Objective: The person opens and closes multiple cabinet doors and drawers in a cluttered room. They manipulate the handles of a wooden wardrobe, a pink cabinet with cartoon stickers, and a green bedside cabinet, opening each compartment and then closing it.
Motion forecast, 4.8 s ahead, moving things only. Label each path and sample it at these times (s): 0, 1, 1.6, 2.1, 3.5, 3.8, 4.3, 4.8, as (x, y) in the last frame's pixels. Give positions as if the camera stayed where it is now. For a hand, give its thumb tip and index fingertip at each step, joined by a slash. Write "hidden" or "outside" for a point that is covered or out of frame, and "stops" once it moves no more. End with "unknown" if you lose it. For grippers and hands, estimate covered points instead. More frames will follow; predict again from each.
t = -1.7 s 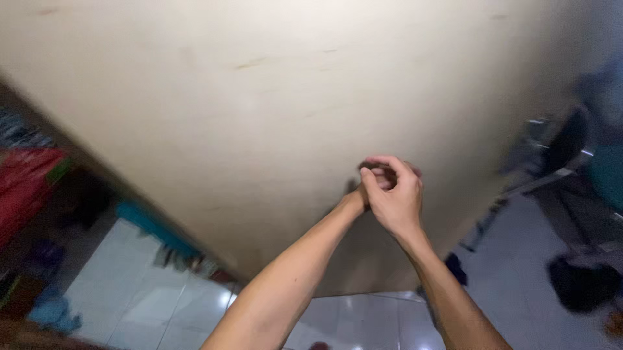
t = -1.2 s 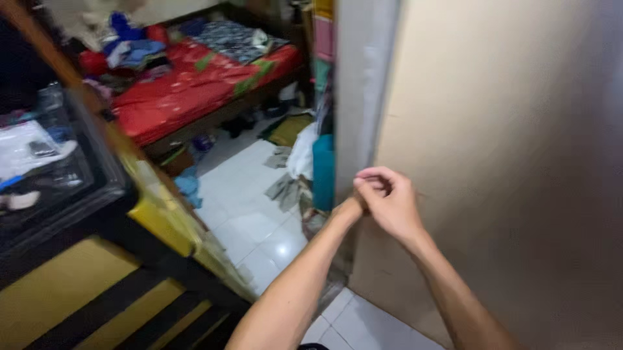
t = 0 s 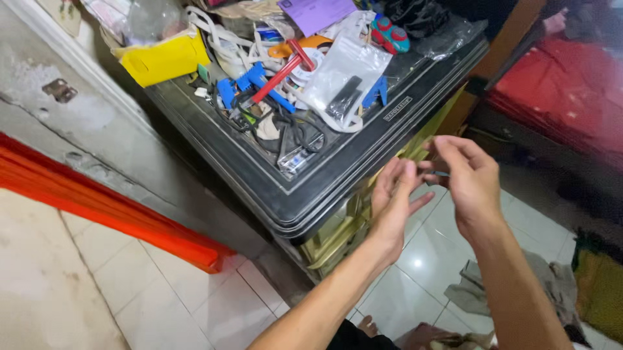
yellow-green plastic drawer: (394, 170) (385, 170) (421, 197) (431, 192) (348, 225) stops
left hand: (407, 169)/(399, 159) (406, 145)/(396, 142) (494, 164)/(432, 178) (549, 225)/(506, 228) outside outside outside outside
right hand: (443, 141)/(434, 141) (451, 115)/(454, 80) (525, 145)/(507, 125) (561, 142)/(558, 128) outside outside outside unknown

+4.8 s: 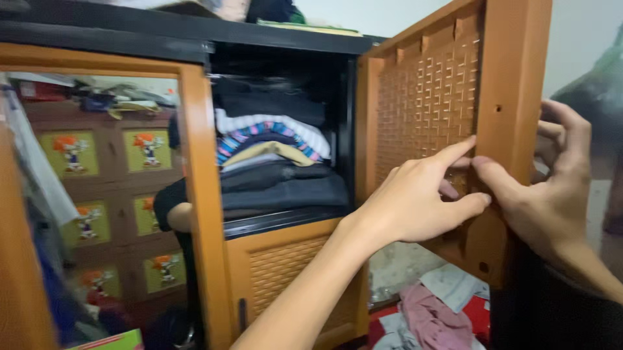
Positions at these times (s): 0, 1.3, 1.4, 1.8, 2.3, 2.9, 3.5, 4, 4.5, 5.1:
orange woven-pattern wardrobe door: (443, 131) (375, 200) (375, 200) (375, 200) (375, 200) (375, 200) (375, 200) (375, 200) hidden hidden
orange woven-pattern wardrobe door: (297, 287) (297, 287) (297, 287) (297, 287) (316, 276) (397, 328) (451, 279) (399, 239) (376, 250) (376, 250)
tall orange mirrored wardrobe door: (107, 209) (107, 209) (107, 209) (107, 209) (107, 209) (107, 209) (107, 209) (107, 209) (107, 209) (147, 272)
left hand: (484, 205)/(471, 135) (338, 246)/(348, 223) (322, 258)/(328, 239) (256, 339)/(267, 299) outside/(196, 339) outside (389, 319)/(379, 298) (364, 318)/(355, 301) (281, 346)/(271, 331) outside
right hand: (477, 162)/(537, 107) (366, 217)/(369, 202) (370, 232)/(368, 225) (281, 322)/(298, 292) (231, 343)/(244, 335) outside (486, 327)/(542, 323) (378, 303)/(385, 295) (374, 308)/(382, 301) (203, 327)/(219, 313)

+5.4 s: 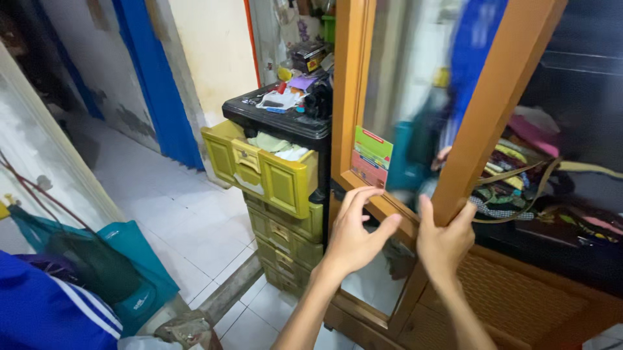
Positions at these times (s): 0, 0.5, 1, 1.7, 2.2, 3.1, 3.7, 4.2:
tall orange mirrored wardrobe door: (428, 97) (314, 125) (275, 110) (264, 118) stops
orange woven-pattern wardrobe door: (521, 301) (521, 301) (521, 301) (521, 301) (513, 295) (553, 333) outside outside
left hand: (396, 220)/(381, 190) (323, 223)/(306, 201) (236, 193)/(193, 179) (327, 213)/(301, 189) (405, 250)/(396, 235) outside/(484, 330) outside (536, 343)/(530, 318)
right hand: (424, 198)/(452, 198) (291, 254)/(320, 206) (274, 263)/(285, 217) (421, 256)/(439, 255) (434, 275)/(449, 273) outside outside (618, 336)/outside

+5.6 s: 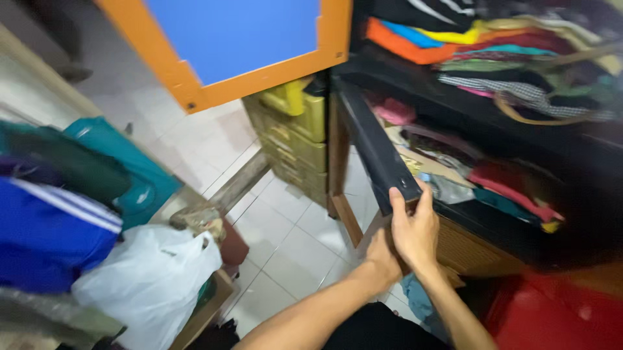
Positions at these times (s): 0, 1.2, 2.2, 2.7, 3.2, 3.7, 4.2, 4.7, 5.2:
short orange mirrored wardrobe door: (370, 170) (295, 152) (271, 163) stops
small orange woven-pattern wardrobe door: (477, 255) (477, 255) (455, 239) (432, 240) (454, 265) (476, 309) (473, 314) (458, 302) hidden
left hand: (415, 253)/(413, 230) (257, 138)/(229, 136) (361, 239)/(350, 223) (362, 247)/(351, 237) (364, 255)/(357, 243) (372, 299)/(372, 283) (356, 304)/(354, 287) (359, 288)/(358, 277) (356, 278)/(358, 269)
right hand: (394, 190)/(413, 178) (333, 214)/(340, 201) (397, 228)/(401, 209) (408, 230)/(412, 213) (398, 266)/(398, 268) outside (421, 343)/(443, 332) (378, 301)/(390, 289) (381, 267)/(392, 255)

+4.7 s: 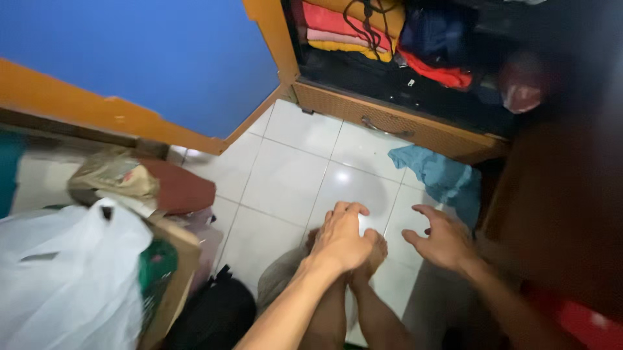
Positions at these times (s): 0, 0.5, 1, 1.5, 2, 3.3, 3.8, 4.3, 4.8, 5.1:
wide orange wardrobe drawer: (394, 123) (394, 123) (381, 122) (378, 156) (371, 184) (351, 166) (291, 277) (291, 277) hidden hidden
left hand: (371, 234)/(364, 213) (359, 197)/(358, 182) (346, 186)/(347, 171) (366, 181)/(372, 156) (354, 195)/(363, 177) (336, 188)/(335, 158) (260, 214)/(247, 162) outside outside outside
right hand: (403, 234)/(416, 207) (390, 167)/(402, 145) (376, 147)/(390, 132) (363, 190)/(379, 176) (357, 218)/(368, 205) (361, 209)/(369, 197) (275, 237)/(270, 192) outside outside outside

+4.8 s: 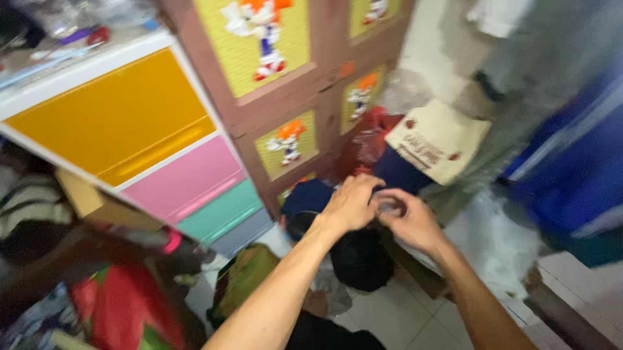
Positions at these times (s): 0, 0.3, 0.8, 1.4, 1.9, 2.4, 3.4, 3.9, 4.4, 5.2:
pink cabinet door with Sonic figure: (287, 146) (287, 146) (287, 146) (287, 146) (294, 137) (306, 154) (203, 183) (191, 184) (202, 198) (285, 196)
pink cabinet door with Sonic figure: (263, 39) (263, 39) (263, 39) (263, 39) (263, 39) (263, 39) (263, 39) (275, 23) (288, 28) (275, 79)
left hand: (374, 204)/(381, 183) (311, 185)/(312, 166) (291, 158)/(285, 143) (298, 163)/(291, 148) (299, 172)/(293, 157) (311, 144)/(296, 130) (227, 155)/(195, 151) (229, 127)/(211, 127) (223, 160)/(216, 156) (297, 193)/(273, 191)
right hand: (380, 215)/(378, 198) (331, 164)/(331, 160) (328, 102)/(326, 118) (349, 88)/(339, 102) (341, 101)/(334, 116) (360, 149)/(352, 161) (317, 66)/(317, 66) (312, 1)/outside (331, 30)/(361, 22) (321, 183)/(326, 172)

